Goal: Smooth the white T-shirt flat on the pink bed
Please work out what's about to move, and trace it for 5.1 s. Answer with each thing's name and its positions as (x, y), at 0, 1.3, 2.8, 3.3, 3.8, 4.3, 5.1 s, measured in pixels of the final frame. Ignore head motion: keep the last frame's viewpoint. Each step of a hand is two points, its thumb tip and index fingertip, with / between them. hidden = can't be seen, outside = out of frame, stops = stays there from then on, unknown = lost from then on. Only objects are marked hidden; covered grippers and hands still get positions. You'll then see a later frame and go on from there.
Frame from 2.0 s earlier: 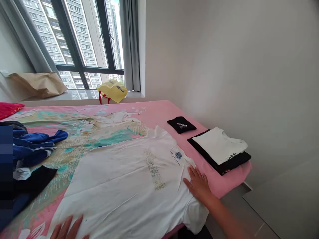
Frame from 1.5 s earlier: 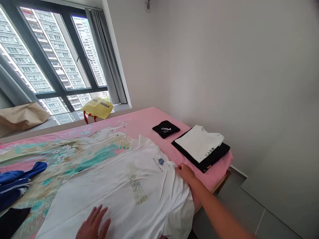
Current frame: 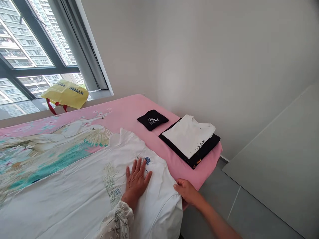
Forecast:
white T-shirt with blue logo and green print: (92, 196) (88, 196) (89, 199) (90, 198) (88, 202) (90, 207) (89, 204)
left hand: (149, 172)/(145, 161) (149, 173)/(145, 161) (150, 173)/(145, 160) (151, 174)/(146, 161) (152, 173)/(146, 161) (162, 180)/(159, 167) (163, 181)/(161, 168)
right hand: (172, 185)/(174, 188) (168, 163)/(169, 171) (170, 178)/(172, 182) (164, 162)/(166, 168) (175, 197)/(173, 196) (178, 190)/(180, 195) (165, 160)/(166, 163)

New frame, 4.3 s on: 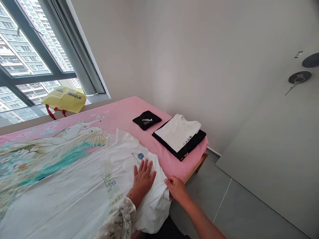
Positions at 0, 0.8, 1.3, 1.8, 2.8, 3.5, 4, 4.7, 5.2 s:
white T-shirt with blue logo and green print: (91, 193) (90, 192) (92, 192) (92, 192) (90, 201) (79, 215) (70, 229) (80, 222) (79, 221)
left hand: (153, 172)/(151, 162) (154, 173)/(152, 162) (153, 169)/(155, 160) (157, 168)/(157, 159) (151, 195)/(154, 187) outside/(168, 225) (114, 230)/(120, 209) outside outside/(64, 237)
right hand: (166, 179)/(167, 183) (156, 156)/(157, 158) (159, 164)/(163, 165) (166, 194)/(165, 201) (173, 213)/(173, 223) (176, 213)/(178, 215) (120, 209)/(116, 199) (151, 182)/(153, 169) (138, 185)/(138, 175)

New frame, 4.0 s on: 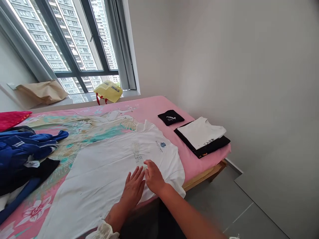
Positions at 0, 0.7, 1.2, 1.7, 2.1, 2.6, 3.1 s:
white T-shirt with blue logo and green print: (119, 169) (119, 172) (120, 170) (123, 169) (124, 168) (126, 168) (126, 166)
left hand: (143, 182)/(147, 172) (77, 208)/(72, 195) (107, 185)/(110, 176) (134, 159)/(132, 153) (134, 160)/(135, 153) (105, 160)/(104, 155) (124, 159)/(128, 152)
right hand: (149, 170)/(146, 163) (170, 164)/(172, 155) (161, 162)/(160, 155) (154, 153)/(155, 146) (150, 153)/(151, 147) (151, 144)/(152, 139) (138, 151)/(136, 147)

